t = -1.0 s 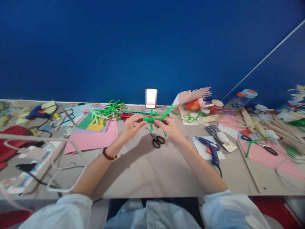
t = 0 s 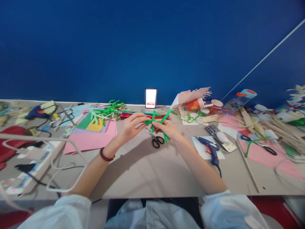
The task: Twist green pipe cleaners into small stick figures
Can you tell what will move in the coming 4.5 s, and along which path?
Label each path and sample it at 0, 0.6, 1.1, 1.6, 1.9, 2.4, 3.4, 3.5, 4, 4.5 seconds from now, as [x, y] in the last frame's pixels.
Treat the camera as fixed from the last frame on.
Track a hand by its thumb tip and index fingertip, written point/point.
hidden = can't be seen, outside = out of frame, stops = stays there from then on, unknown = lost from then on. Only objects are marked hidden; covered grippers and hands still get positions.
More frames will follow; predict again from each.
left hand: [147, 125]/[150, 119] [146, 125]/[150, 121] [148, 127]/[149, 123] [148, 125]/[149, 122] [149, 129]/[151, 122] [146, 128]/[147, 125] [148, 128]/[147, 125] [148, 128]/[147, 126] [148, 128]/[148, 122] [148, 127]/[148, 123]

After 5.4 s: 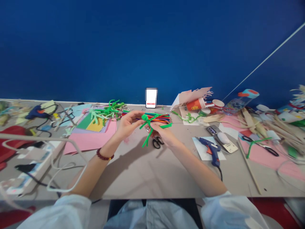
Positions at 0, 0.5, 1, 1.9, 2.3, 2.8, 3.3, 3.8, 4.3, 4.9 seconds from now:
green pipe cleaner stick figure: [150, 125] [149, 125] [149, 127] [146, 129] [146, 129] [144, 132] [145, 129] [145, 130] [148, 127] [148, 127]
left hand: [145, 121]/[145, 114] [145, 121]/[143, 115] [144, 122]/[146, 117] [141, 121]/[144, 118] [138, 122]/[142, 119] [137, 125]/[139, 124] [139, 126]/[141, 118] [140, 125]/[141, 121] [140, 119]/[142, 114] [139, 118]/[143, 114]
right hand: [150, 124]/[148, 128] [149, 125]/[147, 127] [147, 128]/[145, 132] [148, 128]/[146, 134] [147, 129]/[145, 134] [145, 131]/[143, 136] [147, 129]/[145, 134] [146, 130]/[143, 134] [149, 126]/[146, 131] [150, 126]/[146, 129]

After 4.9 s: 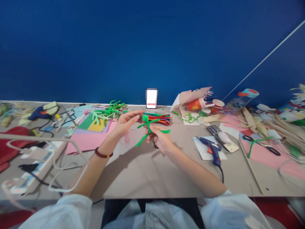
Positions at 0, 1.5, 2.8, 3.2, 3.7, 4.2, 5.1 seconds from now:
green pipe cleaner stick figure: [148, 127] [146, 129] [145, 125] [144, 124] [142, 125] [145, 130] [146, 128]
long green pipe cleaner: hidden hidden [138, 111] [138, 108] [162, 90] [167, 126] [179, 137]
left hand: [140, 118]/[144, 114] [149, 130]/[150, 129] [147, 127]/[148, 129] [147, 125]/[146, 129] [144, 122]/[145, 122] [144, 122]/[144, 120] [148, 129]/[146, 129]
right hand: [150, 126]/[147, 129] [152, 123]/[153, 124] [150, 108]/[150, 110] [151, 105]/[148, 105] [168, 96]/[165, 93] [164, 106]/[161, 110] [161, 113]/[156, 114]

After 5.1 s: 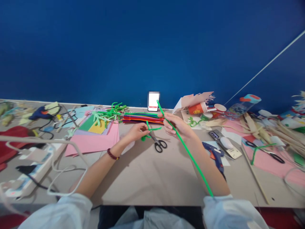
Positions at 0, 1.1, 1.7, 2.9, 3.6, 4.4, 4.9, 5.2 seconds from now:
green pipe cleaner stick figure: [148, 130] [145, 123] [146, 122] [150, 124] [149, 123] [150, 125] stops
long green pipe cleaner: [182, 141] [159, 119] [157, 119] [157, 130] [157, 130] [155, 127] stops
left hand: [150, 132]/[147, 132] [149, 124]/[144, 123] [147, 123]/[146, 120] [148, 126]/[150, 124] [146, 127]/[150, 125] [147, 126]/[148, 126] [150, 125]/[149, 127] [149, 125]/[149, 127]
right hand: [164, 116]/[159, 117] [156, 123]/[152, 123] [154, 123]/[153, 125] [151, 124]/[153, 125] [151, 123]/[153, 125] [151, 125]/[150, 126] stops

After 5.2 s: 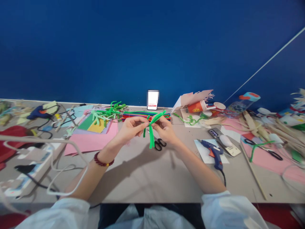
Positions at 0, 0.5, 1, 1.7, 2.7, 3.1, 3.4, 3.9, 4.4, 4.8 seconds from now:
left hand: [149, 124]/[148, 125] [149, 124]/[148, 124] [150, 126]/[147, 128] [149, 126]/[149, 124] [152, 125]/[150, 125] [153, 128]/[149, 127] [152, 126]/[149, 126] [153, 130]/[147, 125] [149, 124]/[148, 124] [151, 125]/[150, 126]

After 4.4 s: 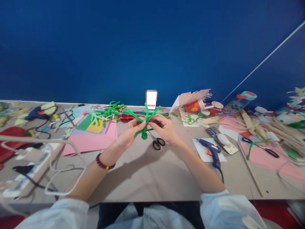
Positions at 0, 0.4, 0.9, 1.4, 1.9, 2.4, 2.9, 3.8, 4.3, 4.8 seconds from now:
green pipe cleaner stick figure: [146, 125] [147, 125] [148, 128] [147, 128] [147, 128] [147, 128] [148, 131] [149, 130] [148, 130] [147, 132]
left hand: [147, 123]/[146, 124] [149, 125]/[148, 125] [148, 123]/[147, 127] [148, 124]/[146, 128] [149, 123]/[147, 126] [150, 123]/[147, 127] [151, 125]/[150, 132] [150, 124]/[149, 129] [150, 125]/[149, 129] [149, 126]/[149, 131]
right hand: [149, 123]/[147, 122] [149, 123]/[150, 125] [150, 122]/[152, 126] stops

